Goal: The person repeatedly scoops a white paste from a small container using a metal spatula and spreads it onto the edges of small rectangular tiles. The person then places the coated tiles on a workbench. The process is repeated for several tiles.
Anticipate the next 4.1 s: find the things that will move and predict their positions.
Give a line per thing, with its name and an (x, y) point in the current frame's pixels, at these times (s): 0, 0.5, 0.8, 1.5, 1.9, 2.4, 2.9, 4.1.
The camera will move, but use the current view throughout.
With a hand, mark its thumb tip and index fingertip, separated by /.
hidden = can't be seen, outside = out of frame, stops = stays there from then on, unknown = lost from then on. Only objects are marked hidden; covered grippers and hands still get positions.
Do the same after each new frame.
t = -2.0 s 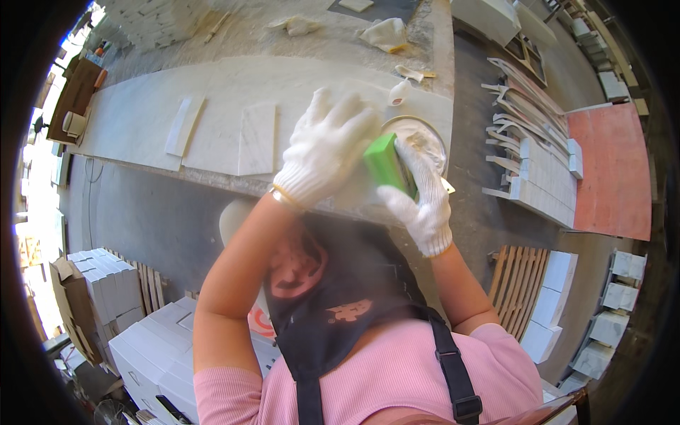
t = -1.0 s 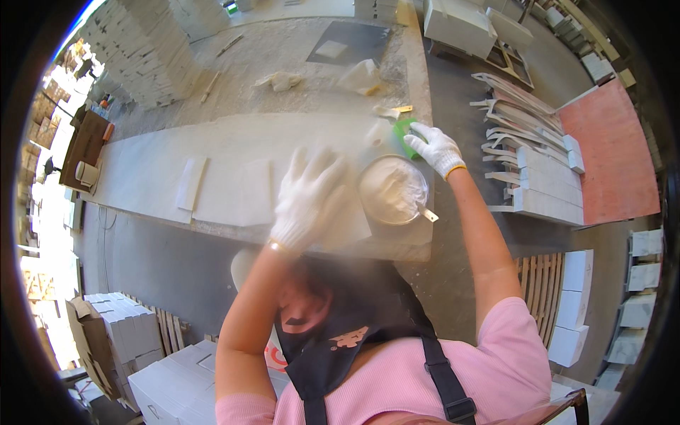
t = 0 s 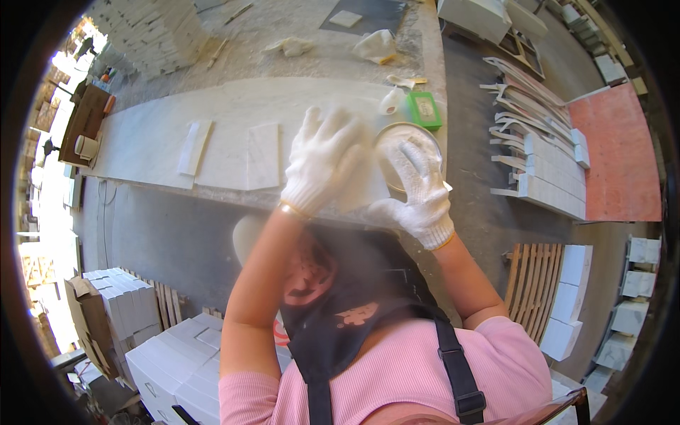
white marble tile: (356, 175) (357, 173) (360, 169) (336, 247) (347, 261) (348, 252) (350, 247) (262, 192)
left hand: (357, 151)/(358, 122) (356, 150)/(357, 125) (357, 148)/(357, 121) (299, 227)/(307, 215) (318, 248)/(336, 238) (312, 246)/(315, 232) (292, 238)/(320, 227) (246, 168)/(256, 162)
right hand: (377, 202)/(394, 153) (381, 188)/(388, 150) (394, 186)/(392, 161) (373, 245)/(358, 210) (385, 199)/(370, 204) (391, 230)/(378, 210) (397, 233)/(381, 217) (383, 240)/(373, 227)

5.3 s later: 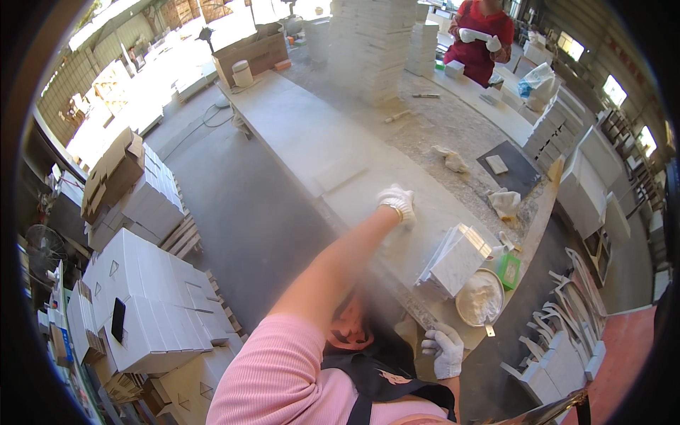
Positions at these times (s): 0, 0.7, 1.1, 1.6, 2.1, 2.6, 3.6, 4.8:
white marble tile: (460, 260) (460, 260) (460, 260) (460, 260) (461, 260) (453, 280) (439, 340) (390, 216)
left hand: (409, 225)/(407, 203) (430, 214)/(429, 185) (459, 282)/(478, 258) (396, 273)/(404, 253) (415, 288)/(420, 270) (407, 296)/(415, 291) (419, 347)/(422, 339) (382, 210)/(377, 197)
right hand: (439, 333)/(437, 325) (428, 333)/(425, 326) (426, 334)/(420, 328) (436, 332)/(430, 321) (448, 308)/(456, 289) (468, 316)/(453, 303) (490, 305)/(490, 296) (452, 334)/(454, 321)

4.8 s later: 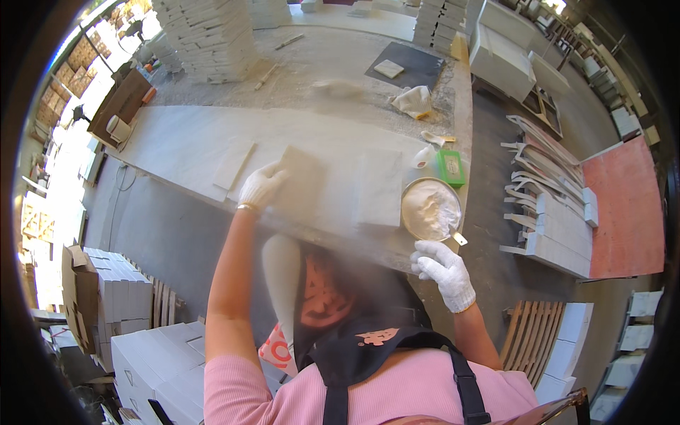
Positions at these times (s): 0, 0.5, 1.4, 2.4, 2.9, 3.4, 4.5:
white marble tile: (380, 187) (380, 187) (380, 187) (380, 187) (380, 214) (379, 220) (395, 280)
left hand: (290, 176)/(282, 165) (318, 180)/(308, 157) (402, 264)/(405, 218) (335, 238)/(330, 216) (347, 260)/(352, 242) (345, 246)/(362, 240) (383, 285)/(389, 272)
right hand: (422, 261)/(418, 246) (418, 255)/(414, 239) (422, 252)/(418, 238) (408, 239)/(406, 213) (414, 259)/(405, 242) (409, 237)/(391, 243) (451, 223)/(439, 225)

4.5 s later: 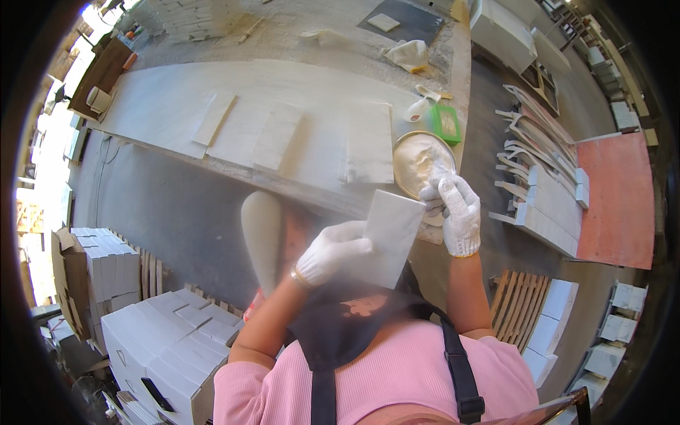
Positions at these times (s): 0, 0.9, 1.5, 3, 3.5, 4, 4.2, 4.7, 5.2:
white marble tile: (385, 239) (274, 134) (274, 134) (274, 134) (274, 134) hidden hidden hidden hidden
white marble tile: (370, 141) (370, 141) (370, 141) (383, 229) (370, 229) (277, 132) stops
white marble tile: hidden hidden hidden (369, 141) (369, 141) (369, 141) (369, 141) (369, 141) (363, 168)
left hand: (371, 245)/(378, 231) (333, 125)/(326, 101) (365, 225)/(377, 194) (362, 226)/(374, 220) (351, 227)/(362, 224) (261, 121)/(269, 129) (260, 122)/(255, 117) (336, 181)/(342, 166) (342, 211)/(337, 188)
right hand: (446, 181)/(432, 183) (407, 195)/(405, 178) (403, 205)/(402, 176) (408, 220)/(400, 209) (443, 196)/(426, 200) (422, 201)/(410, 199) (420, 191)/(410, 183) (399, 195)/(393, 172) (402, 210)/(391, 195)

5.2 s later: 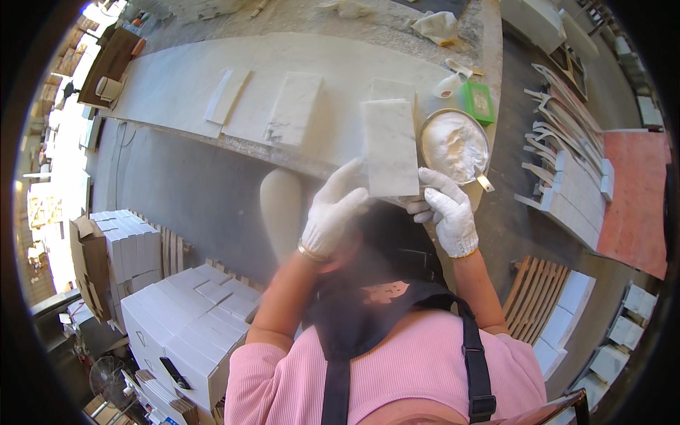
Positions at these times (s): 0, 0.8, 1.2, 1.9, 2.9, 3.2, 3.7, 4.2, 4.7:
white marble tile: (390, 148) (398, 148) (396, 149) (411, 174) (423, 229) (420, 224) (414, 225) (424, 236) (437, 223)
white marble tile: (391, 91) (374, 130) (373, 126) (388, 140) stops
left hand: (367, 193)/(362, 166) (345, 176)/(354, 165) (376, 170)/(360, 146) (377, 196)/(377, 168) (420, 234)/(419, 213) (412, 232)/(412, 210) (409, 214)/(414, 201) (411, 173)/(417, 169) (422, 197)/(429, 192)
right hand: (430, 193)/(418, 175) (428, 194)/(427, 170) (426, 220)/(417, 203) (446, 194)/(442, 172) (450, 183)/(456, 162) (451, 189)/(453, 174) (445, 216)/(438, 199) (441, 227)/(434, 212) (459, 220)/(451, 204)

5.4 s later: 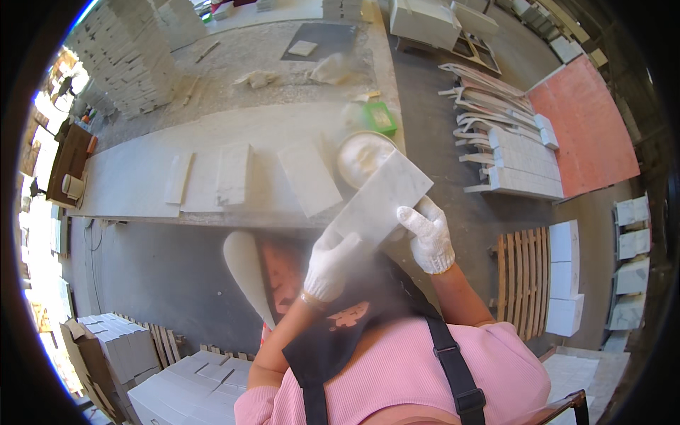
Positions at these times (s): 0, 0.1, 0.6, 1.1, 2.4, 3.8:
white marble tile: (378, 204) (379, 210) (377, 237) (374, 240) (374, 240) (363, 232)
left hand: (356, 235)/(355, 213) (350, 236)/(350, 214) (338, 251)/(344, 231) (338, 255)/(342, 235) (337, 256)/(347, 236) (312, 236)/(334, 226)
right hand: (403, 209)/(395, 191) (407, 212)/(397, 198) (443, 195)/(415, 202) (437, 210)/(417, 211) (427, 198)/(409, 198) (415, 199)/(397, 195)

